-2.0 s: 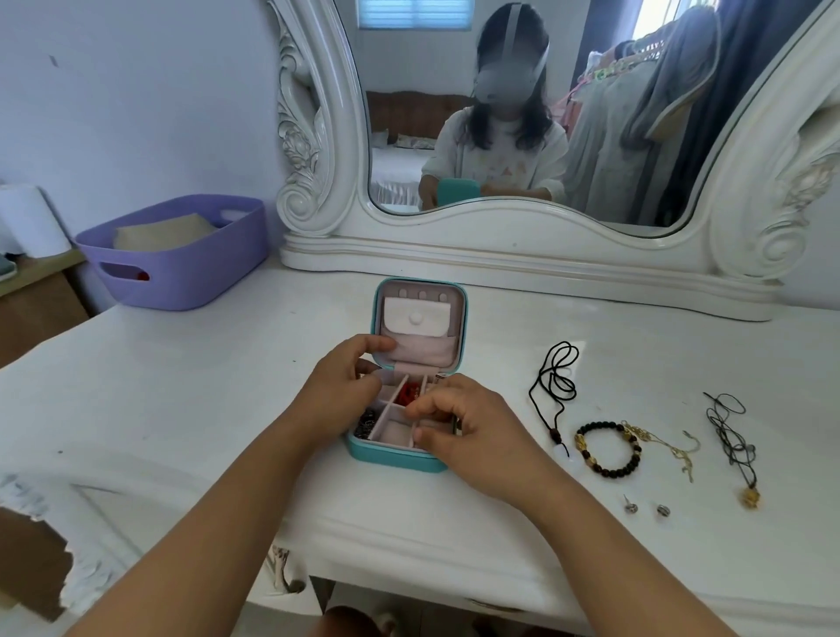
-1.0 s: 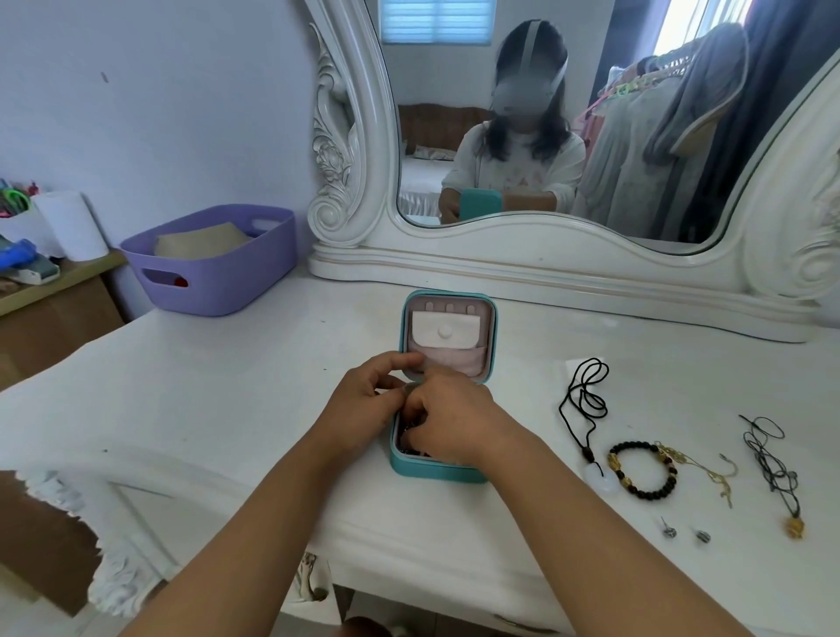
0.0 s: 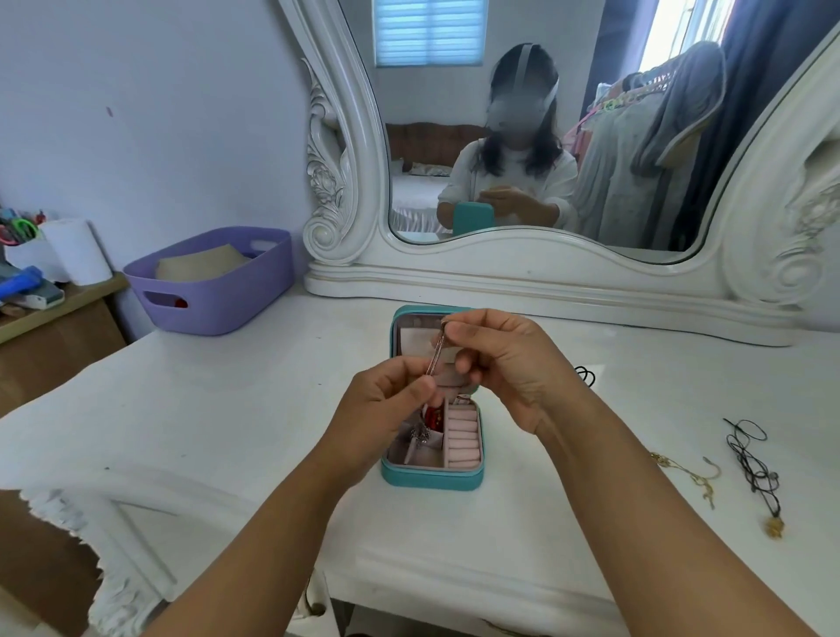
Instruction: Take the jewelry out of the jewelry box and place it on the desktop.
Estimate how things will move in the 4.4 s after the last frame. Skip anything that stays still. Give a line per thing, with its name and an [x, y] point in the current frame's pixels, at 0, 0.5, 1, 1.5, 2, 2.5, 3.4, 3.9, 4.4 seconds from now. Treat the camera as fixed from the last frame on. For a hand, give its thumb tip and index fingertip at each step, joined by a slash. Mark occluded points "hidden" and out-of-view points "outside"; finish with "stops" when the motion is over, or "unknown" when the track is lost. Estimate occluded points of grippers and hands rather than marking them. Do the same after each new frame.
silver chain necklace with ring pendant: [433, 365] [516, 325] [553, 364] [560, 383] [533, 411] [521, 435] [519, 450] [539, 402] [539, 402]
teal jewelry box: [434, 398] [434, 398] [434, 398] [434, 398] [436, 384] [421, 372] [412, 374] stops
left hand: [428, 370]/[448, 369] [453, 361]/[466, 371] [496, 336]/[501, 345] [536, 350]/[552, 330] [503, 376]/[518, 342] [464, 409]/[516, 386] [506, 378]/[528, 369] [561, 489]/[566, 486] [663, 476]/[651, 472]
right hand: [443, 331]/[439, 326] [596, 260]/[596, 258] [625, 348]/[628, 347] [632, 396]/[636, 389] [548, 454]/[557, 452] [527, 469]/[527, 469] [539, 516]/[567, 522] [676, 482]/[690, 485] [719, 468]/[686, 461]

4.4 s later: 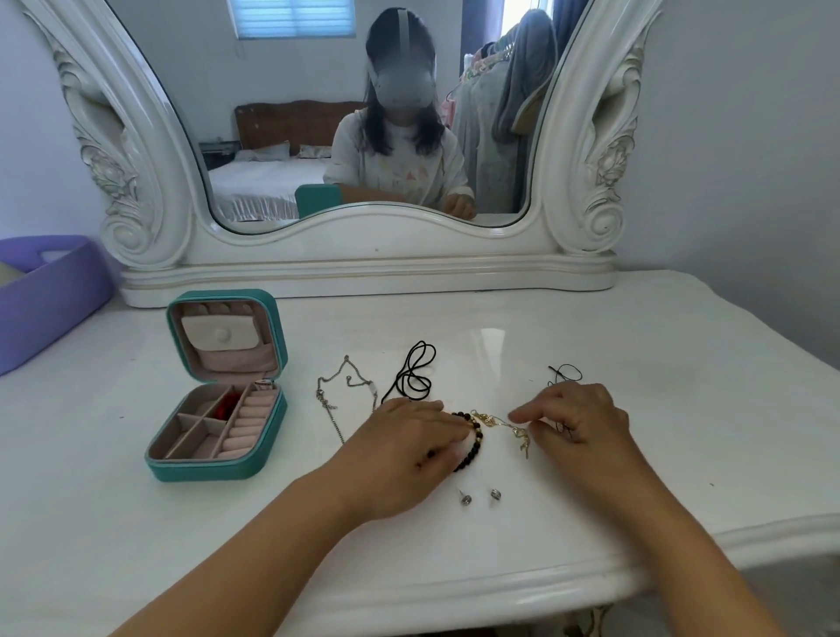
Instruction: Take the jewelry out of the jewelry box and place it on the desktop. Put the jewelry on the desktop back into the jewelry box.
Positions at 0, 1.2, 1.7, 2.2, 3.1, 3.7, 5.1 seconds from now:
black cord necklace with white pendant: [412, 373] [412, 373] [412, 373] [412, 373] [412, 373] [411, 384] [368, 385]
thin gold chain: [507, 426] [470, 420] stops
black and gold bead bracelet: [461, 440] hidden hidden [446, 428] [443, 428] [433, 424] [381, 428]
left hand: [468, 441]/[474, 436] [506, 425]/[492, 381] [530, 461]/[537, 427] [443, 428]/[445, 384] [378, 422]/[368, 403] [387, 439]/[397, 429] [331, 380]/[342, 358]
right hand: [532, 417]/[503, 417] [586, 419]/[567, 415] [603, 441]/[555, 436] [591, 416]/[577, 405] [441, 448]/[433, 425] [439, 437]/[435, 438] [396, 445]/[387, 442]

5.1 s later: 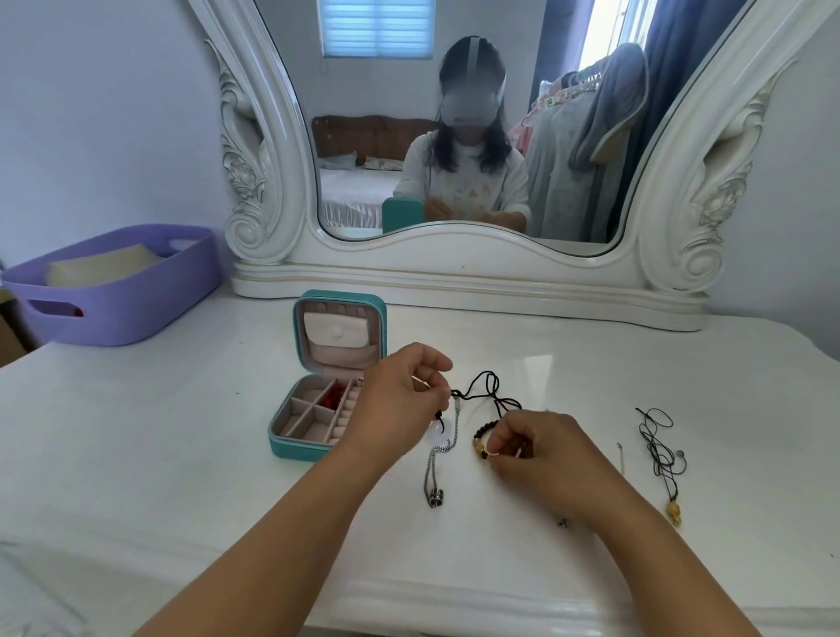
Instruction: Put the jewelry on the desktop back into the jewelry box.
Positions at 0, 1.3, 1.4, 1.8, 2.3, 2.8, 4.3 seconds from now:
silver chain necklace with ring pendant: [440, 457] [440, 457] [440, 457] [440, 457] [440, 457] [440, 457] [427, 437]
black cord necklace with white pendant: [470, 397] [317, 419] [318, 423] [317, 431] [313, 432] [316, 438] [325, 431]
black and gold bead bracelet: [493, 440] [471, 448] stops
left hand: [439, 387]/[454, 368] [305, 393]/[314, 382] [303, 402]/[316, 390] [355, 480]/[329, 409] [319, 407]/[319, 407] [302, 417]/[329, 412] [339, 421]/[350, 426]
right hand: [494, 458]/[487, 454] [332, 365]/[312, 381] [325, 370]/[308, 393] [336, 410]/[343, 428] [324, 455]/[312, 414] [325, 449]/[316, 440] [434, 409]/[447, 396]

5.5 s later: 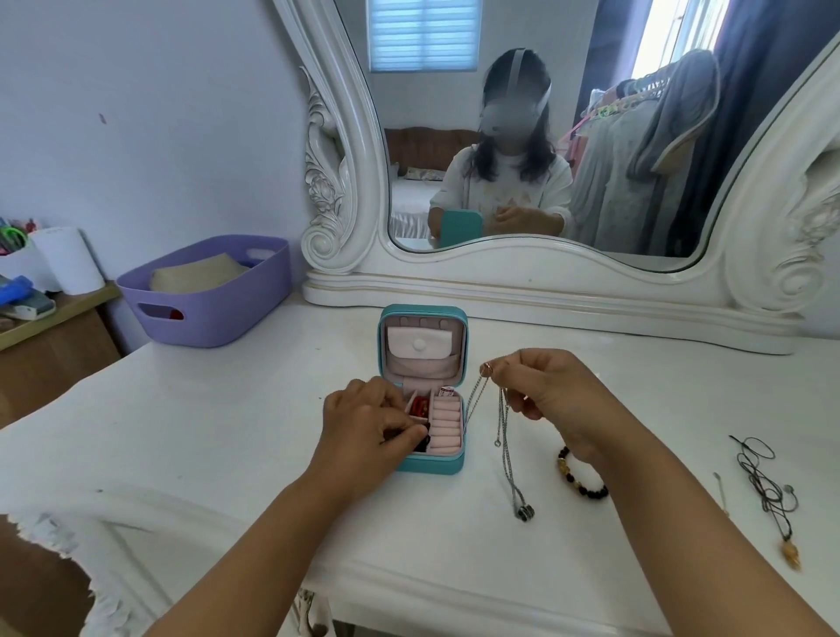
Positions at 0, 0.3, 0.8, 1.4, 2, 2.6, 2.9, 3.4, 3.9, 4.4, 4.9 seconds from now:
silver chain necklace with ring pendant: [504, 440] [479, 390] [438, 340] [387, 399] [383, 433] stops
silver stud earring: [666, 554] [666, 554] [666, 554] [666, 554] [666, 554] [666, 554] [666, 554] hidden hidden hidden [553, 467]
silver stud earring: [699, 557] [699, 557] [699, 557] [699, 557] [699, 557] [699, 557] [699, 557] [686, 538] [674, 519] [591, 474] [520, 436]
left hand: [429, 418]/[422, 427] [434, 395]/[433, 389] [410, 381]/[424, 381] [353, 397]/[368, 383] [360, 401]/[378, 382] [473, 417]/[481, 412] [615, 505]/[621, 496] [699, 555]/[679, 530] [640, 512]/[642, 514] [616, 502]/[619, 506] [549, 465]/[552, 465]
right hand: [491, 372]/[483, 384] [482, 338]/[483, 340] [449, 297]/[447, 302] [391, 357]/[382, 359] [386, 375]/[375, 391] [536, 386]/[524, 395] [688, 486]/[693, 495] [696, 552]/[695, 548] [689, 528]/[689, 537] [657, 496]/[651, 496] [568, 461]/[586, 475]

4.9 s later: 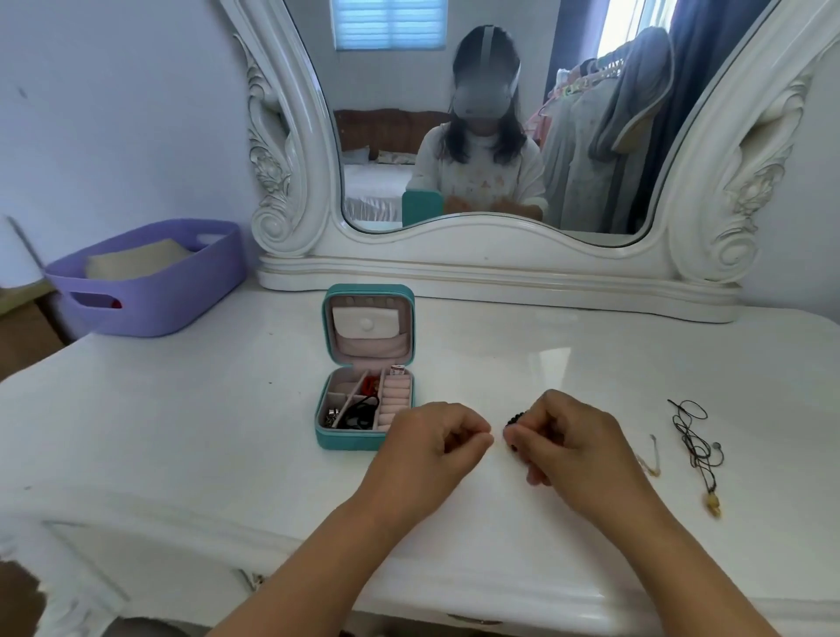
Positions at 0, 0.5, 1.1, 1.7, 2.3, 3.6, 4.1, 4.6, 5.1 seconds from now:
silver stud earring: [493, 436] [376, 384] [395, 393] [392, 402] [385, 404] [387, 408] [400, 411] stops
silver stud earring: [466, 409] [408, 380] [405, 390] [402, 395] [395, 401] [396, 404] [411, 411] stops
left hand: [490, 435]/[493, 435] [375, 391]/[383, 380] [393, 395]/[400, 390] [386, 402]/[398, 395] [387, 407]/[394, 398] [387, 408]/[394, 396] [391, 404]/[399, 388] [423, 416]/[427, 398] [568, 420]/[565, 414]
right hand: [508, 429]/[523, 442] [415, 380]/[406, 381] [402, 391]/[399, 386] [401, 400]/[395, 392] [398, 395]/[384, 396] [400, 400]/[388, 393] [524, 416]/[519, 418] [564, 415]/[562, 412] [683, 445]/[708, 436]

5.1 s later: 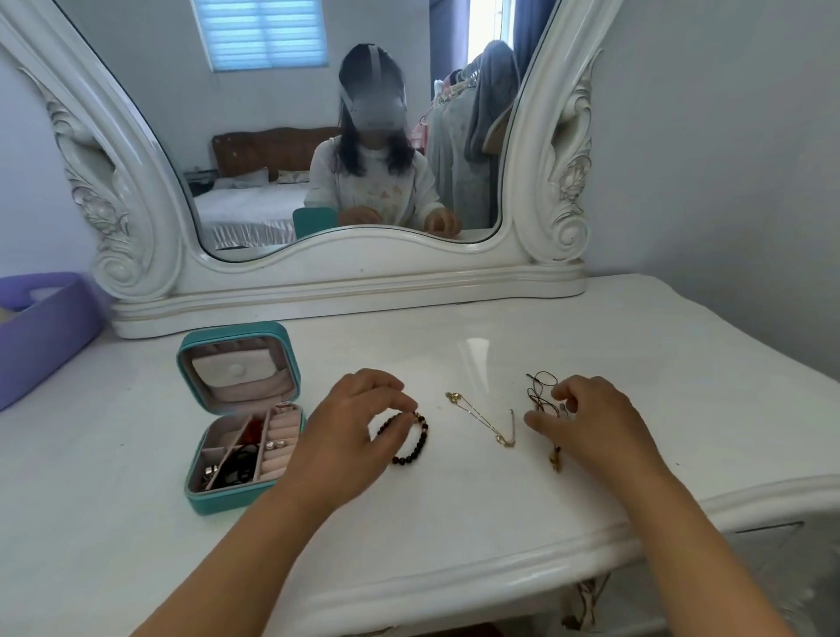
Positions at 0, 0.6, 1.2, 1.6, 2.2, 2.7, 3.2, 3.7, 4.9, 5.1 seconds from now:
thin cord necklace with amber pendant: [546, 410] [462, 410] [245, 404] [192, 406] [196, 389] [214, 421] [218, 430] [226, 421] [222, 429] [222, 429]
left hand: [411, 416]/[418, 410] [453, 423]/[443, 370] [218, 356]/[251, 375] [170, 358]/[192, 363] [170, 333]/[184, 331] [215, 385]/[224, 372] [209, 418]/[205, 403] [223, 424]/[231, 437] [390, 420]/[397, 393] [402, 412]/[401, 391]
right hand: [529, 413]/[551, 400] [461, 379]/[464, 392] [270, 378]/[264, 388] [232, 415]/[218, 410] [247, 413]/[226, 409] [254, 410]/[234, 405] [254, 410]/[233, 403] [256, 417]/[217, 404] [433, 377]/[429, 367] [493, 409]/[494, 404]

